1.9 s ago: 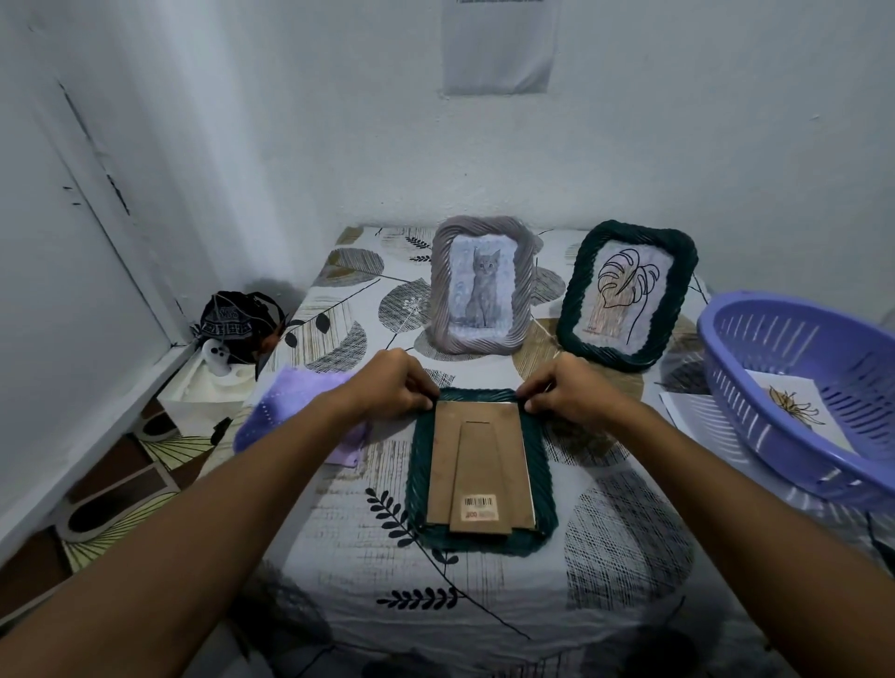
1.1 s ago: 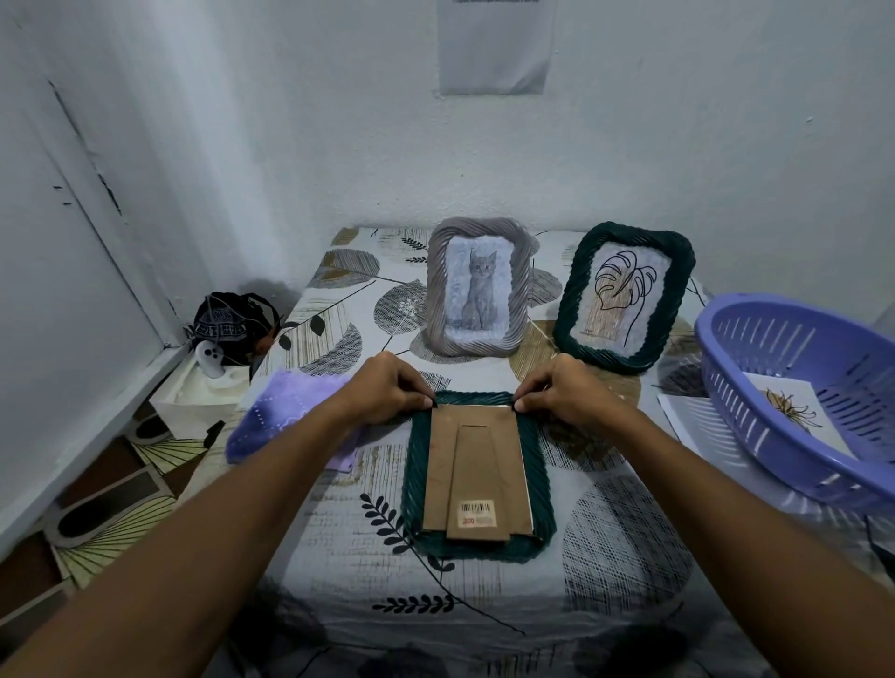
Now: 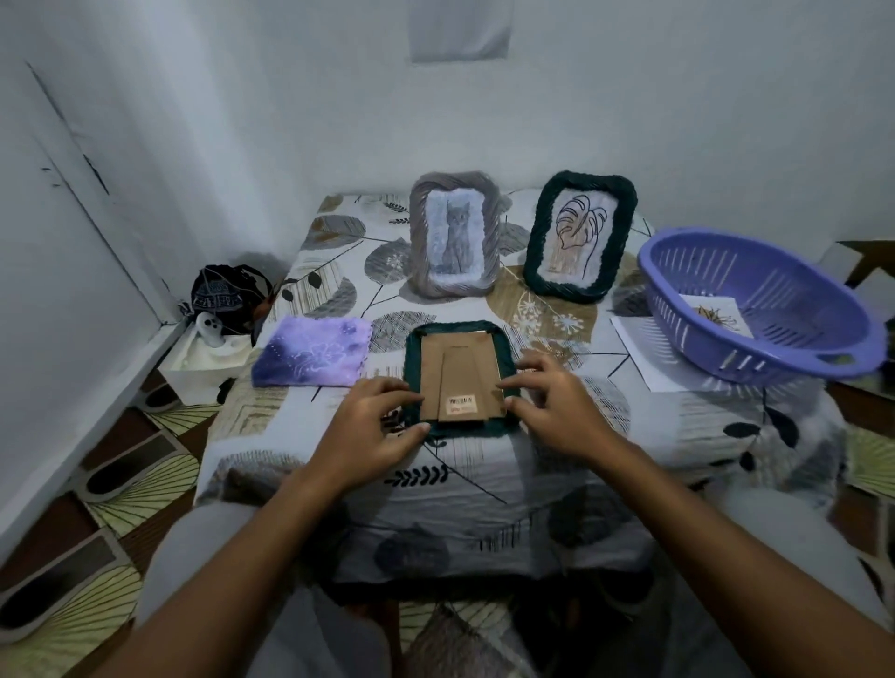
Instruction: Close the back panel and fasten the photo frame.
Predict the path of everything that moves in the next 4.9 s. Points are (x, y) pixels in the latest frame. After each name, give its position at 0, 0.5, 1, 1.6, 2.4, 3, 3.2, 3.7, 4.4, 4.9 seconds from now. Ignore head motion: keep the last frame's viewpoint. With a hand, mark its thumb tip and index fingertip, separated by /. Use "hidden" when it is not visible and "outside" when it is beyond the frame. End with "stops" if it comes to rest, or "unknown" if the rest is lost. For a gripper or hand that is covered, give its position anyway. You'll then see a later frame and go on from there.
green braided photo frame: (460, 377) (461, 381) (461, 381) (461, 382) (462, 383) (461, 382) (461, 382) (462, 383) (461, 358) (487, 317)
left hand: (428, 424)/(421, 403) (438, 438)/(422, 412) (439, 436)/(410, 409) (436, 435)/(413, 408) (437, 437)/(421, 414) (444, 439)/(421, 413) (437, 436)/(421, 413) (442, 432)/(419, 409) (419, 343)/(412, 342) (478, 267)/(484, 281)
right hand: (504, 397)/(497, 379) (496, 425)/(496, 404) (493, 430)/(514, 404) (497, 429)/(509, 401) (499, 433)/(504, 409) (500, 434)/(508, 408) (499, 432)/(505, 408) (500, 429)/(506, 401) (511, 356)/(505, 338) (484, 307)/(490, 277)

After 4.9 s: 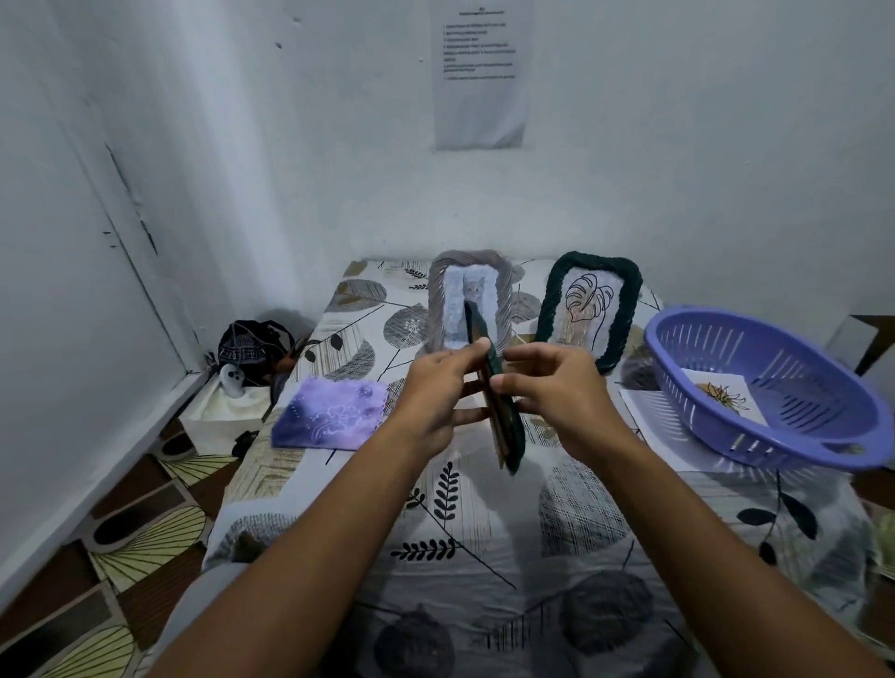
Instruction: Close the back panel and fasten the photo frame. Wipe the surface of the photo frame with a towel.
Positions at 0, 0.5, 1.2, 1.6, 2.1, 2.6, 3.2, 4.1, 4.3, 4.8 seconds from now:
green braided photo frame: (496, 391) (493, 394) (488, 430) (491, 437) (491, 441) (485, 440) (485, 440) (485, 440) (485, 440) (488, 447)
purple towel: (330, 414) (330, 414) (330, 414) (330, 414) (330, 414) (330, 414) (328, 417) (498, 373) (555, 347) (479, 399)
left hand: (490, 344)/(495, 355) (445, 368)/(468, 373) (426, 402)/(435, 419) (432, 381)/(443, 427) (447, 385)/(443, 420) (332, 440)/(303, 394) (318, 472)/(275, 412) (394, 455)/(361, 396) (448, 470)/(421, 395) (459, 480)/(444, 406)
right hand: (494, 382)/(501, 354) (528, 350)/(527, 344) (534, 424)/(526, 410) (532, 409)/(538, 418) (531, 413)/(535, 424) (393, 382)/(395, 371) (341, 396)/(362, 383) (518, 334)/(491, 339) (544, 327)/(553, 340) (470, 427)/(499, 423)

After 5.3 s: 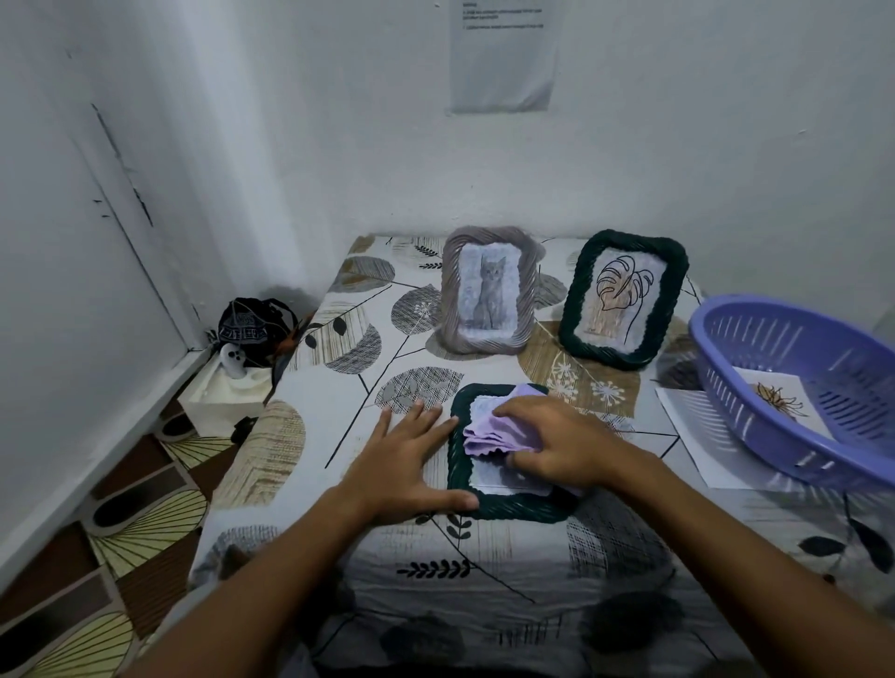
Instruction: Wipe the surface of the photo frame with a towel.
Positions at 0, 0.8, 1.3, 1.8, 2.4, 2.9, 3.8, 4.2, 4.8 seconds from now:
purple towel: (498, 424) (523, 421) (520, 401) (529, 402) (525, 431) (522, 421) (522, 448) (520, 431) (523, 449)
right hand: (504, 451)/(493, 408) (514, 443)/(486, 427) (481, 413)/(471, 394) (493, 407)/(491, 395) (496, 448)/(478, 429) (485, 439)/(473, 416) (492, 473)/(471, 447) (487, 447)/(471, 426) (491, 465)/(472, 446)

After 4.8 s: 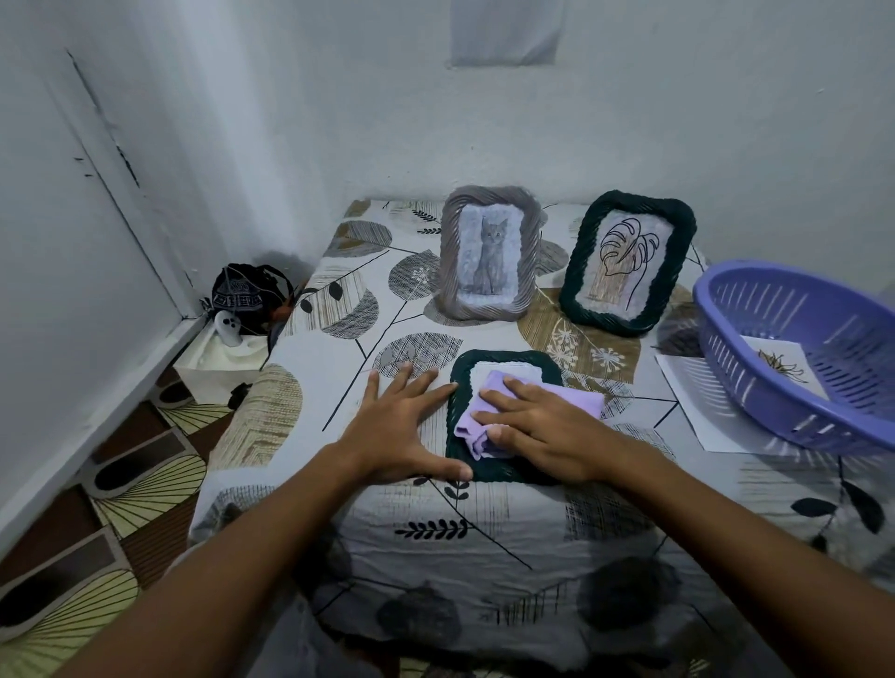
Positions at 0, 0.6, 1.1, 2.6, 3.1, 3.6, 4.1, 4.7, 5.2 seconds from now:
purple towel: (523, 410) (539, 429) (525, 429) (543, 420) (546, 378) (559, 432) (542, 380) (531, 380) (529, 372)
right hand: (490, 427)/(470, 409) (514, 452)/(490, 448) (499, 452)/(475, 442) (541, 433)/(522, 419) (530, 380)/(516, 377) (545, 445)/(523, 432) (509, 377)/(502, 368) (494, 388)/(488, 368) (491, 368)/(491, 353)

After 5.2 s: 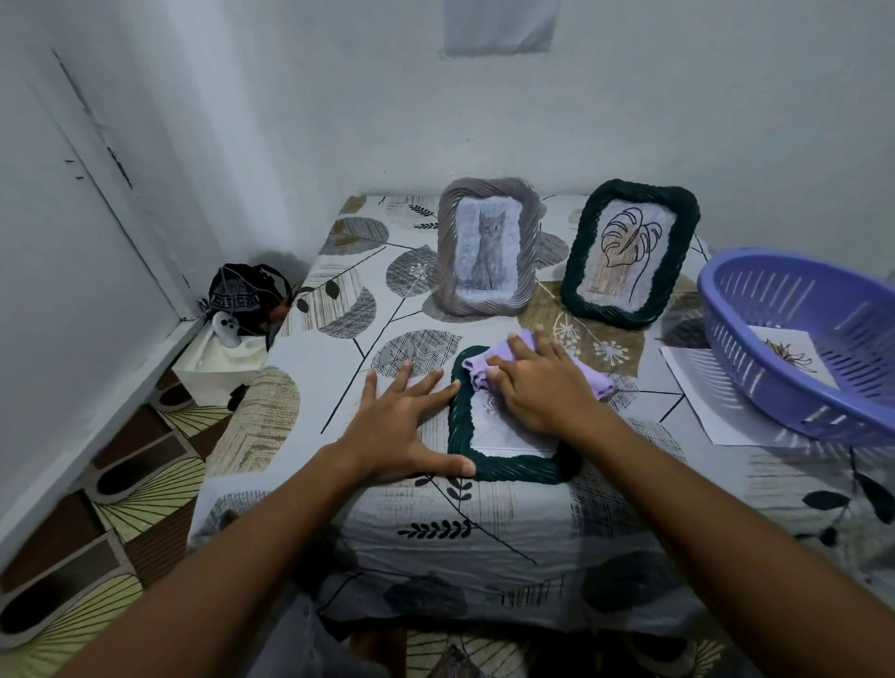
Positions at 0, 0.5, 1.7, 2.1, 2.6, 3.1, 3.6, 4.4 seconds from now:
purple towel: (531, 368) (535, 371) (540, 396) (541, 415) (545, 397) (540, 415) (535, 396) (542, 373)
right hand: (492, 365)/(492, 349) (482, 370)/(480, 350) (499, 417)/(484, 390) (532, 433)/(511, 409) (538, 412)/(521, 383) (550, 428)/(516, 402) (501, 410)/(486, 388) (521, 385)/(519, 358)

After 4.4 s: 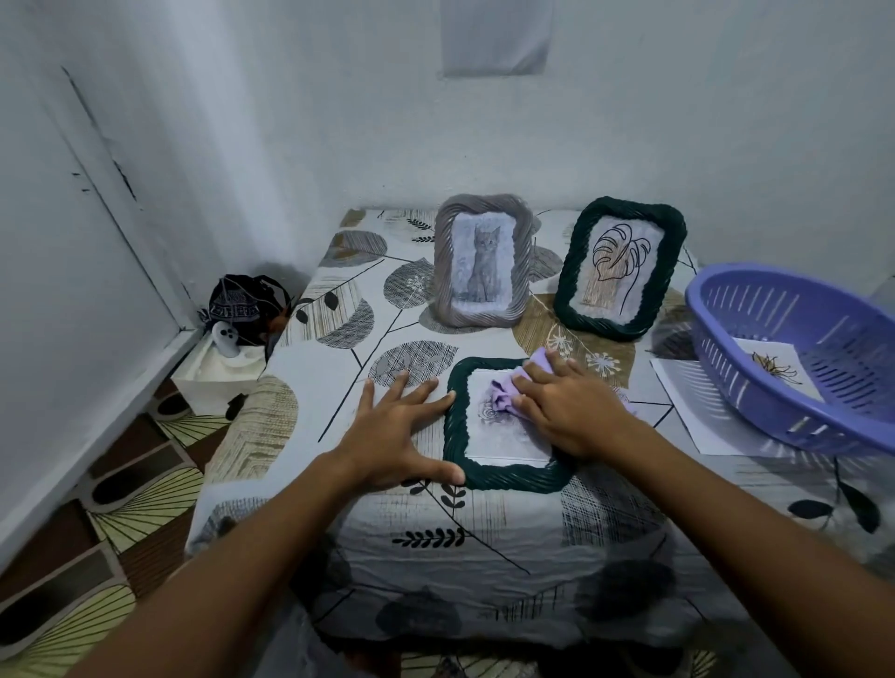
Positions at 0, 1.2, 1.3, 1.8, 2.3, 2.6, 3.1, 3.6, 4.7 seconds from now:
purple towel: (534, 383) (522, 379) (523, 381) (522, 432) (527, 461) (531, 465) (592, 480) (555, 449) (607, 439)
right hand: (513, 395)/(512, 368) (457, 402)/(467, 358) (461, 408)/(467, 366) (479, 484)/(462, 431) (486, 494)/(463, 448) (484, 498)/(460, 449) (555, 481)/(536, 455) (490, 485)/(473, 455) (510, 459)/(524, 407)

